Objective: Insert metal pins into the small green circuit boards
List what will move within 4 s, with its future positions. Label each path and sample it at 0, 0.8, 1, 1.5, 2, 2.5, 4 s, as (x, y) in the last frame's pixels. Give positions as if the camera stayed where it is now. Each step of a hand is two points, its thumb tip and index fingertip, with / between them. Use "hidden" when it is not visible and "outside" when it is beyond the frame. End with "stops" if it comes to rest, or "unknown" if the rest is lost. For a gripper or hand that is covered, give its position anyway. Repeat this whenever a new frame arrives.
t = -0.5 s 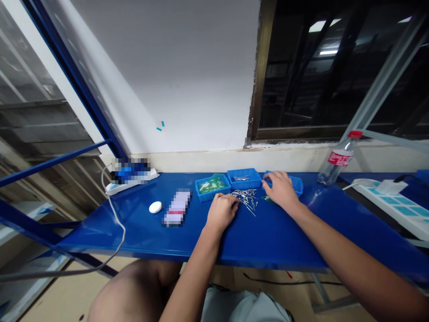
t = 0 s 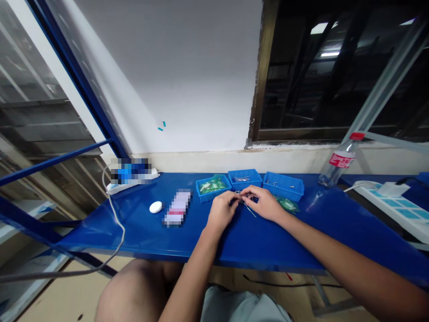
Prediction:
left hand: (238, 201)/(243, 200) (238, 197)/(240, 196) (238, 196)/(240, 196) (239, 199)/(242, 195) (238, 198)/(240, 193) stops

